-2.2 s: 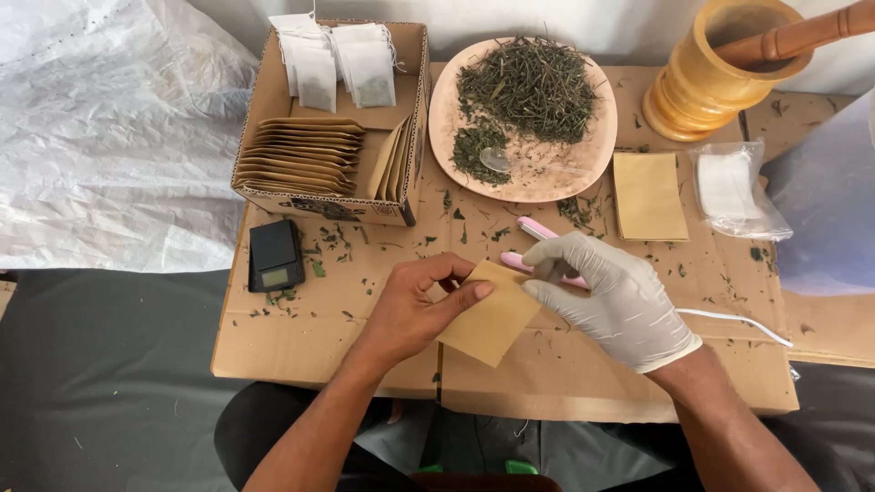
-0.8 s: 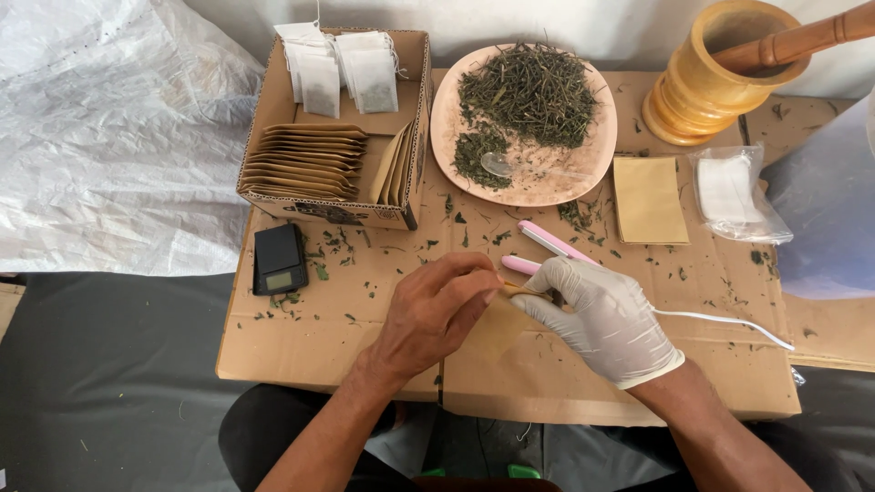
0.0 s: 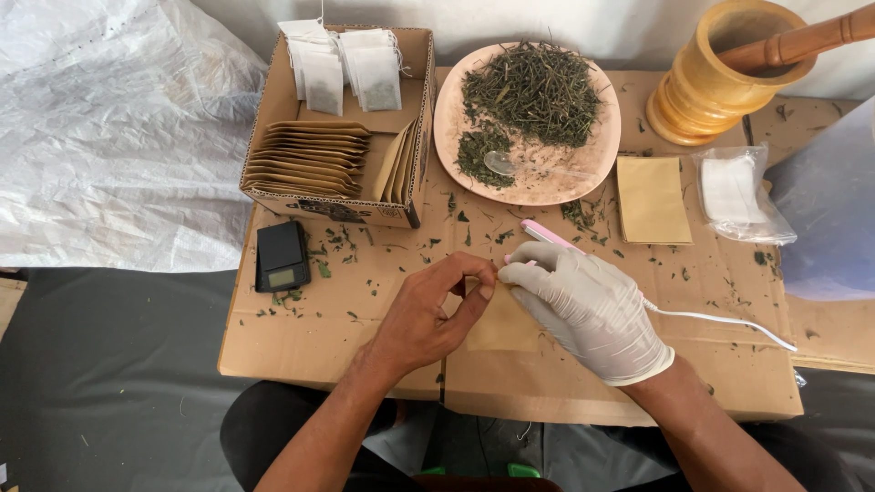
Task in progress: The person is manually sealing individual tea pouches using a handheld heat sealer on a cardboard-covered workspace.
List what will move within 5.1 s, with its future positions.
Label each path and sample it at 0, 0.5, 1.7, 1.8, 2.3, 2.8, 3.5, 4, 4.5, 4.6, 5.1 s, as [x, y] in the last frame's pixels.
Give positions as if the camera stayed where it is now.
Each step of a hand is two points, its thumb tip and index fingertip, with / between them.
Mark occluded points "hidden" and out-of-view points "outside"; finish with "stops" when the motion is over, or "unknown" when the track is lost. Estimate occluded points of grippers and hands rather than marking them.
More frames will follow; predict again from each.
brown kraft paper pouch: [502, 317] [495, 337] [486, 332] [483, 333] [500, 333] [499, 334] [497, 313] [489, 317] [485, 326] [490, 324] [510, 325]
left hand: [489, 282]/[493, 283] [493, 286]/[498, 281] [505, 318]/[524, 343] [506, 320]/[527, 343] [523, 336]/[541, 344] [519, 328]/[527, 343] [502, 317]/[531, 306] [496, 317]/[524, 331] [481, 294]/[528, 334] [483, 301]/[544, 318] [498, 329]/[508, 348]
right hand: [520, 283]/[509, 277] [508, 288]/[504, 285] [508, 331]/[503, 348] [507, 332]/[508, 353] [493, 375]/[478, 354] [497, 362]/[492, 371] [498, 339]/[490, 292] [514, 324]/[507, 308] [512, 314]/[508, 281] [520, 301]/[526, 295] [542, 284]/[520, 240]

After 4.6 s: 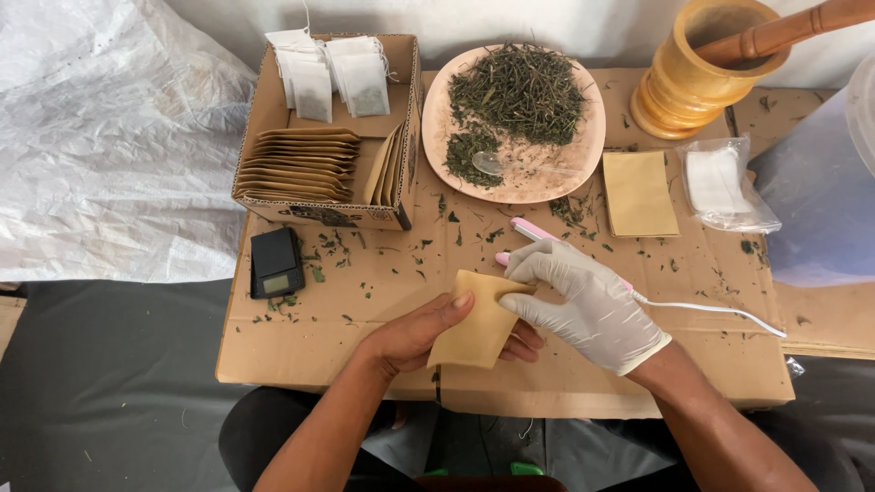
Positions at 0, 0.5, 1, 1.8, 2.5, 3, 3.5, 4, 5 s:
brown kraft paper pouch: [477, 320] [496, 321] [497, 348] [547, 247] [638, 186] stops
left hand: [470, 299]/[533, 314] [489, 326]/[499, 346] [481, 354]/[488, 360] [447, 252]/[463, 234] [373, 229]/[394, 216] [328, 184]/[334, 167] [307, 82]/[284, 88] [325, 95]/[309, 83] [338, 100]/[300, 91]
right hand: [509, 298]/[515, 292] [530, 280]/[508, 239] [553, 315]/[531, 338] [610, 300]/[568, 280] [640, 225]/[618, 203] [594, 246]/[589, 227] [501, 339]/[492, 336] [499, 336]/[492, 335] [496, 332]/[489, 331]

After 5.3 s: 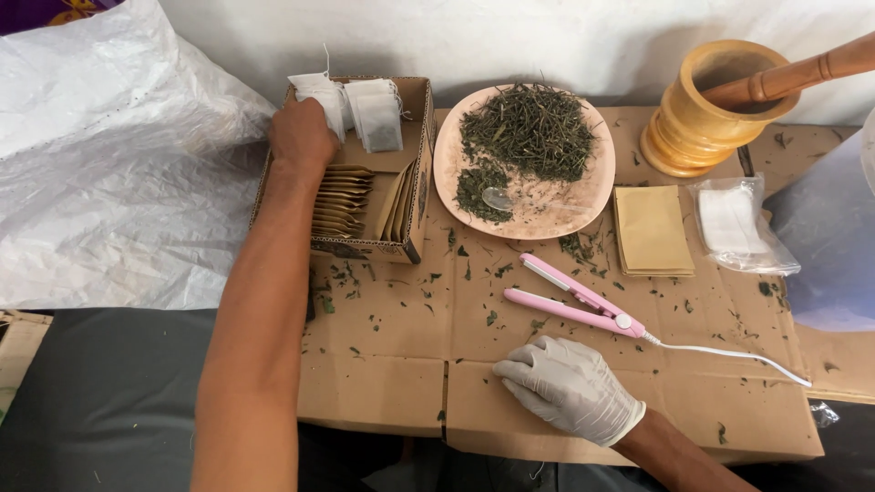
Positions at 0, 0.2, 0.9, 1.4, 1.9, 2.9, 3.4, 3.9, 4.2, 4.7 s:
white filled tea bag: hidden [331, 118] [532, 309] [552, 312] [533, 324] [507, 314] [530, 334] [544, 337] [546, 339] [551, 339]
pink handheld heat sealer: [574, 299] [574, 299] [574, 299] [574, 299] [574, 299] [621, 297] [577, 317] [565, 320] stops
left hand: [324, 135]/[314, 121] [315, 122]/[309, 130] [489, 311]/[499, 303] [508, 331]/[484, 302] [513, 316]/[525, 282] [484, 303]/[496, 266] [505, 323]/[525, 290] [509, 328]/[528, 291] stops
right hand: [508, 373]/[499, 371] [509, 373]/[498, 371] [597, 280]/[584, 206] [542, 288]/[544, 278] [538, 304]/[541, 282] [623, 325]/[614, 286] [583, 344]/[571, 292] [575, 338]/[562, 298] stops

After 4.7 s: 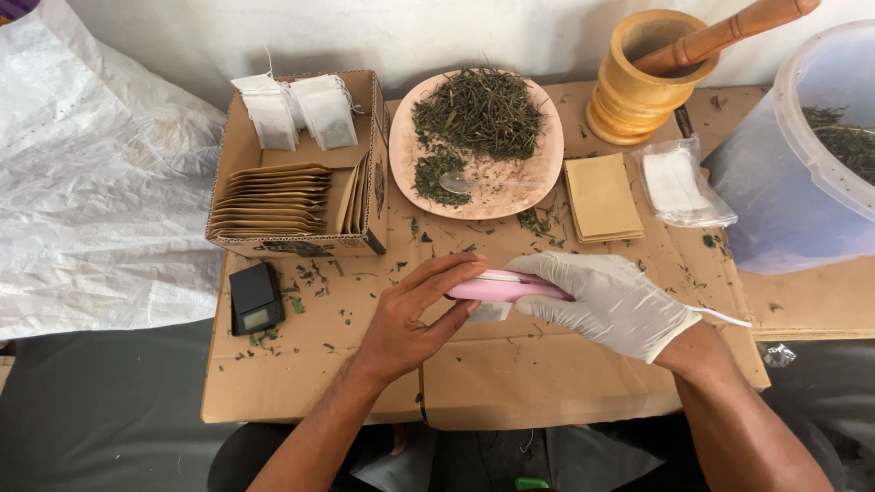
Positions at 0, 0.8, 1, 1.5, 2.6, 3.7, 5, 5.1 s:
white filled tea bag: [488, 298] [476, 291] [475, 291] [471, 291] [469, 290] [468, 283] stops
pink handheld heat sealer: [515, 287] [504, 279] [503, 280] [502, 282] [496, 282] [494, 278] [490, 272] [490, 272]
left hand: [472, 302]/[481, 264] [465, 296]/[474, 275] [465, 296]/[474, 276] [462, 294]/[473, 280] [466, 301]/[469, 265] [472, 291]/[469, 261] [473, 289]/[468, 278] [470, 287]/[466, 281]
right hand: [524, 303]/[511, 269] [516, 299]/[507, 259] [516, 299]/[508, 262] [514, 303]/[501, 263] [508, 302]/[499, 269] [494, 301]/[490, 263] [488, 289]/[487, 259] [486, 289]/[485, 260]

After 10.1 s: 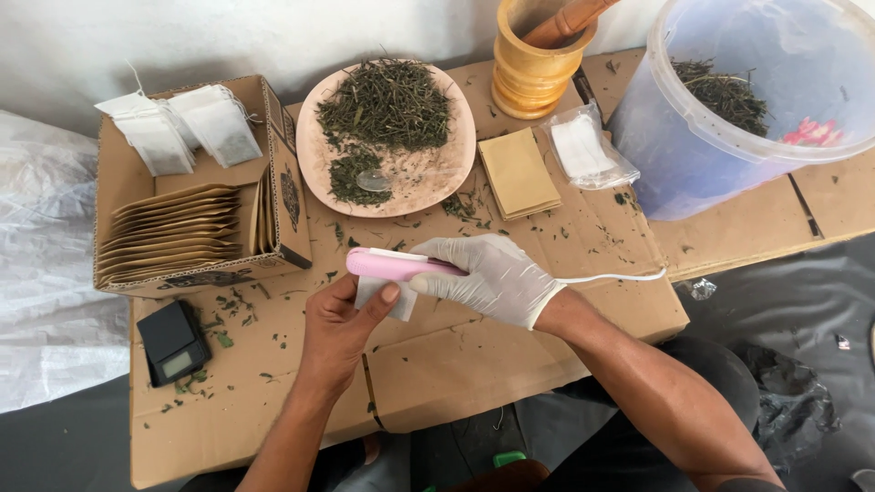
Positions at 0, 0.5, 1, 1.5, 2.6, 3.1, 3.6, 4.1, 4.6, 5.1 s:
white filled tea bag: [387, 288] [391, 284] [387, 282] [388, 283] [389, 284] [388, 283] [389, 283] [386, 283] [386, 279] [319, 250]
pink handheld heat sealer: [410, 268] [413, 265] [415, 264] [417, 264] [415, 260] [415, 260] [416, 258] [416, 259] [416, 254] [446, 229]
left hand: [398, 288]/[394, 272] [396, 286]/[394, 269] [397, 279]/[394, 258] [397, 284]/[393, 260] [394, 284]/[394, 271] [396, 280]/[396, 265] [397, 281]/[395, 263] [396, 280]/[395, 260] [392, 279]/[392, 273] [329, 250]/[330, 255]
right hand: [408, 286]/[408, 257] [399, 287]/[405, 256] [405, 284]/[406, 260] [414, 276]/[409, 255] [412, 281]/[414, 245] [410, 279]/[411, 246] [409, 279]/[412, 244] [408, 281]/[413, 247] [409, 277]/[412, 237] [438, 251]/[435, 210]

